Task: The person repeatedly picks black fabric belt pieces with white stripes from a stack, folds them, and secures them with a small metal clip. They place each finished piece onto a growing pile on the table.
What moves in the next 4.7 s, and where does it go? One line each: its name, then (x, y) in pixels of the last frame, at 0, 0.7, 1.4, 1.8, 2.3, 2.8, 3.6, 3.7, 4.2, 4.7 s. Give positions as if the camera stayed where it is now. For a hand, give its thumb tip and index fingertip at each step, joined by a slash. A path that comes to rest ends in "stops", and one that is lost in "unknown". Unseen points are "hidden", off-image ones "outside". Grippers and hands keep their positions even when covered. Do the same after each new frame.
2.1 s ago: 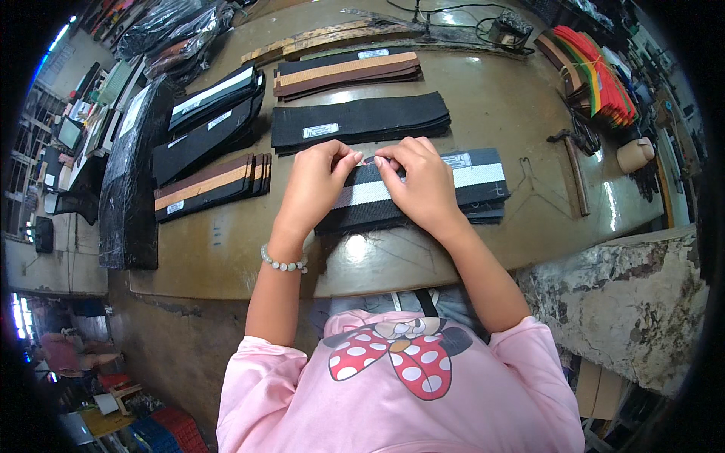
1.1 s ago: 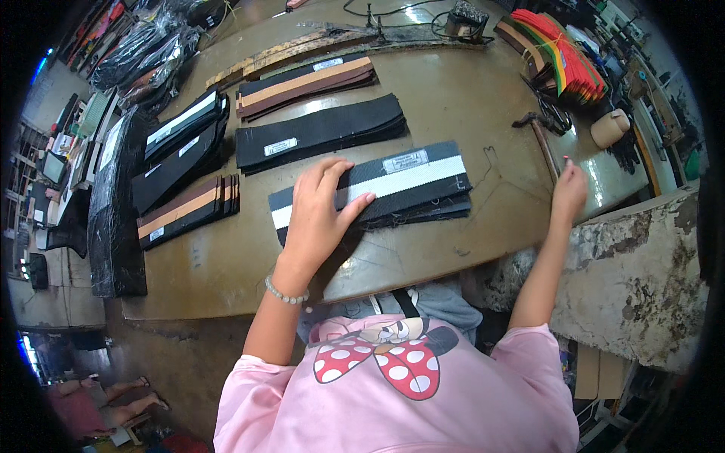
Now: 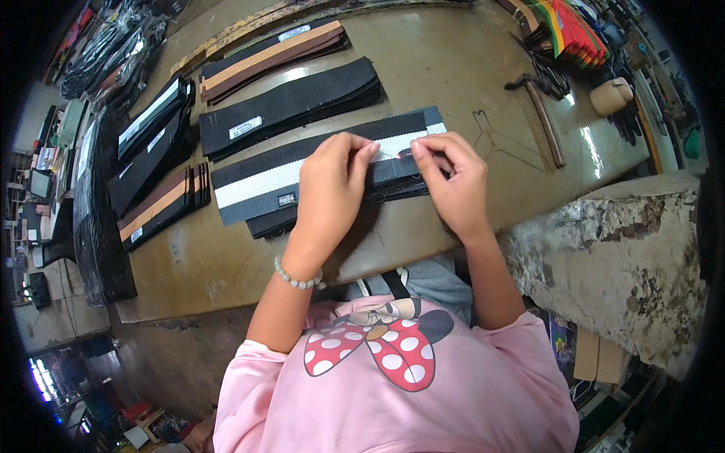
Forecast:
small purple seam ripper with pink tip: (407, 152) (408, 170) (416, 143) (400, 121) (457, 140) (381, 115) (368, 124) (367, 125) (414, 95) (414, 101)
black and grey belt piece with white stripe: (328, 159) (329, 165) (325, 164) (318, 166) (204, 230) (197, 250) stops
black and grey belt piece with white stripe: (328, 210) (328, 210) (328, 210) (328, 210) (328, 210) (328, 210) (338, 168) stops
left hand: (377, 151)/(369, 150) (384, 185)/(386, 174) (432, 257)/(432, 242) (293, 201)/(297, 171) (175, 265)/(167, 244) (356, 137)/(347, 127) (350, 132)/(340, 130) (344, 128)/(336, 126) (391, 152)/(373, 132) (383, 127)/(372, 120)
right hand: (417, 144)/(417, 140) (414, 159)/(418, 159) (422, 135)/(422, 137) (411, 116)/(409, 114) (464, 145)/(462, 130) (391, 118)/(395, 111) (379, 130)/(383, 120) (380, 128)/(384, 118) (423, 98)/(426, 94) (421, 109)/(424, 99)

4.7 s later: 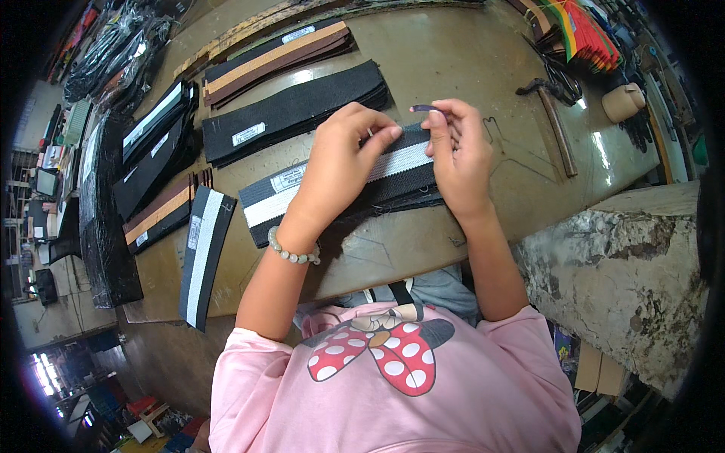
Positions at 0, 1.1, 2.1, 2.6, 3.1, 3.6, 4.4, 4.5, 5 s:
small purple seam ripper with pink tip: (423, 109) (411, 114) (333, 148) (340, 134) (334, 164) (502, 81) (582, 120) (571, 128) (354, 196)
black and grey belt piece with white stripe: (349, 177) (345, 177) (348, 176) (347, 178) (346, 179) (343, 178) (364, 159) (346, 171) (342, 171)
left hand: (390, 135)/(379, 127) (456, 268)/(445, 257) (312, 156)/(307, 154) (329, 195)/(320, 191) (320, 198)/(315, 195) (427, 232)/(423, 206) (287, 220)/(292, 211) (303, 227)/(311, 213) (331, 211)/(326, 201)
right hand: (430, 117)/(433, 107) (418, 116)/(421, 111) (343, 152)/(349, 142) (351, 139)/(355, 134) (345, 162)/(346, 151) (511, 89)/(509, 84) (577, 126)/(580, 134) (574, 125)/(578, 134) (368, 195)/(370, 183)

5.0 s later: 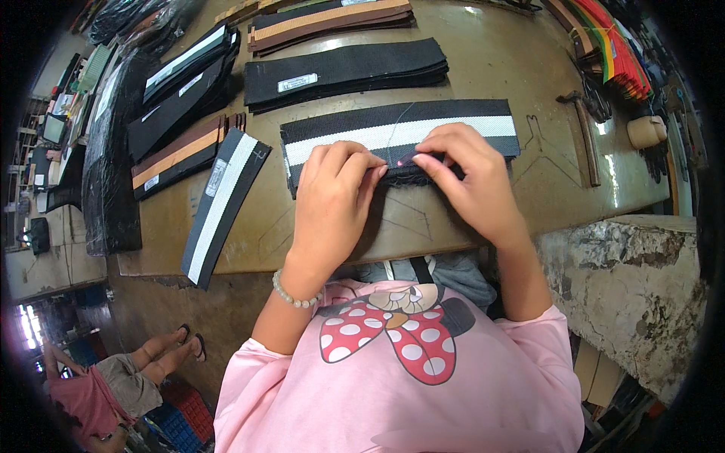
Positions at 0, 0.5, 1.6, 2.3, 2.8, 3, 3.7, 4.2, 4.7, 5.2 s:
small purple seam ripper with pink tip: (408, 160) (415, 139) (412, 125) (478, 138) (468, 154) (466, 158) (444, 153) (551, 136) stops
black and grey belt piece with white stripe: (397, 134) (398, 134) (397, 136) (403, 135) (408, 134) (408, 134) (406, 134) (403, 134) (396, 133) (211, 193)
left hand: (378, 172)/(376, 160) (378, 157)/(370, 151) (224, 125)/(227, 118) (446, 175)/(444, 160) (438, 162)/(436, 156) (426, 156)/(419, 155) (419, 156)/(414, 154) (484, 231)/(514, 203) (410, 166)/(410, 149) (182, 205)/(182, 203)
right hand: (423, 160)/(426, 149) (428, 144)/(432, 133) (422, 132)/(425, 125) (488, 143)/(486, 136) (481, 156)/(481, 150) (478, 162)/(481, 152) (457, 160)/(463, 149) (558, 139)/(555, 136) stops

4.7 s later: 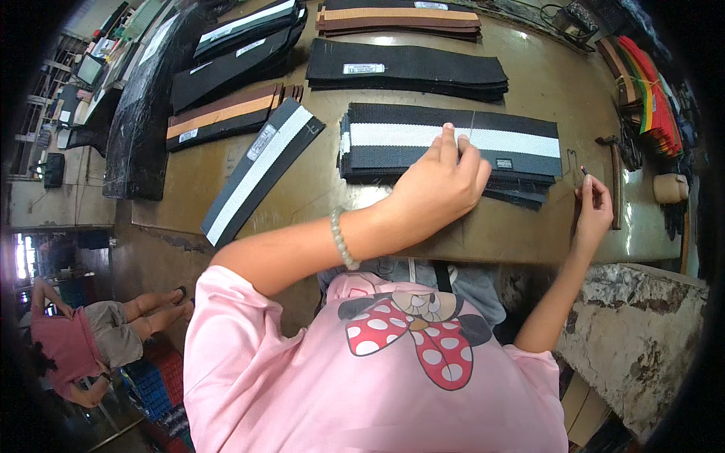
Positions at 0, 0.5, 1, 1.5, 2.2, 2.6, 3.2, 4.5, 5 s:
small purple seam ripper with pink tip: (585, 172) (584, 172) (465, 99) (458, 80) (432, 99) (433, 102) (451, 86) (418, 99) (474, 72)
black and grey belt piece with white stripe: (453, 138) (250, 158) (254, 168) stops
black and grey belt piece with white stripe: hidden (444, 162) (439, 161) (432, 134) (436, 140) (437, 137) (436, 134) (433, 141) (426, 137)
left hand: (459, 173)/(463, 156) (218, 163)/(217, 161) (440, 139)/(427, 117) (431, 92)/(420, 91) (420, 83)/(410, 86) (402, 62)/(397, 69) (443, 146)/(440, 133) (394, 91)/(384, 96) (376, 74)/(373, 82)
right hand: (588, 179)/(586, 176) (588, 177)/(585, 174) (469, 106)/(474, 106) (465, 88)/(468, 88) (440, 101)/(449, 100) (443, 100)/(451, 98) (457, 89)/(454, 92) (424, 105)/(432, 99) (482, 74)/(482, 75)

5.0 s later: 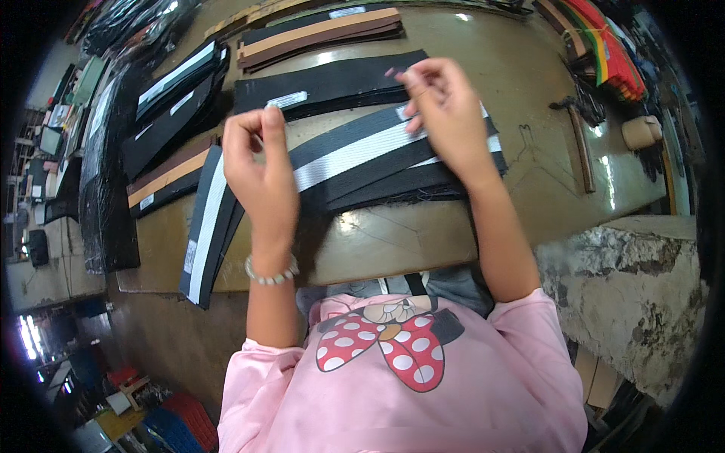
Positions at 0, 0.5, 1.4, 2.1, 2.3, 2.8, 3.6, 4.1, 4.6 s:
small purple seam ripper with pink tip: (395, 74) (450, 71) (445, 100) (438, 97) (439, 97) (442, 98) (447, 103) (455, 109) (487, 64)
black and grey belt piece with white stripe: (372, 147) (376, 141) (383, 144) (382, 147) (383, 147) (385, 148) (386, 147) (374, 155) (387, 146)
left hand: (288, 112)/(289, 119) (414, 116)/(393, 105) (431, 100)/(418, 100) (430, 102)/(419, 97) (430, 104)/(421, 97) (430, 107)/(423, 99) (432, 107)/(424, 101) (438, 104)/(438, 104) (366, 146)/(349, 126)
right hand: (403, 75)/(406, 75) (455, 72)/(460, 75) (452, 105)/(455, 100) (448, 99)/(456, 98) (449, 101)/(455, 98) (450, 102)/(455, 100) (458, 111)/(461, 106) (467, 121)/(468, 111) (491, 70)/(490, 63)

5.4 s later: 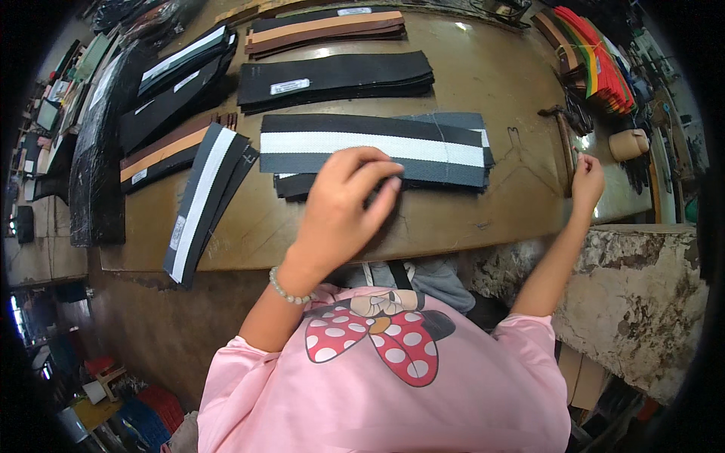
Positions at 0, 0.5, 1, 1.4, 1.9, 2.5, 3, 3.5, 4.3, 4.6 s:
small purple seam ripper with pink tip: (581, 154) (459, 169) (447, 183) (460, 155) (449, 164) (533, 164) (528, 164) (584, 155) (370, 139) (377, 123)
black and grey belt piece with white stripe: (374, 145) (376, 147) (380, 147) (382, 147) (377, 148) (378, 144) (206, 178) (214, 195) stops
left hand: (390, 186)/(392, 170) (432, 193)/(434, 184) (425, 187)/(425, 174) (431, 148)/(430, 141) (433, 145)/(426, 140) (420, 188)/(427, 166) (204, 171)/(178, 146) (245, 161)/(231, 129) (330, 136)/(326, 132) (318, 128)/(313, 127)
right hand: (580, 151)/(583, 156) (467, 173)/(467, 169) (461, 186)/(465, 177) (468, 163)/(470, 160) (460, 168)/(463, 164) (536, 173)/(535, 169) (530, 172)/(530, 166) (581, 156)/(581, 159) (379, 143)/(391, 144) (373, 131)/(384, 134)

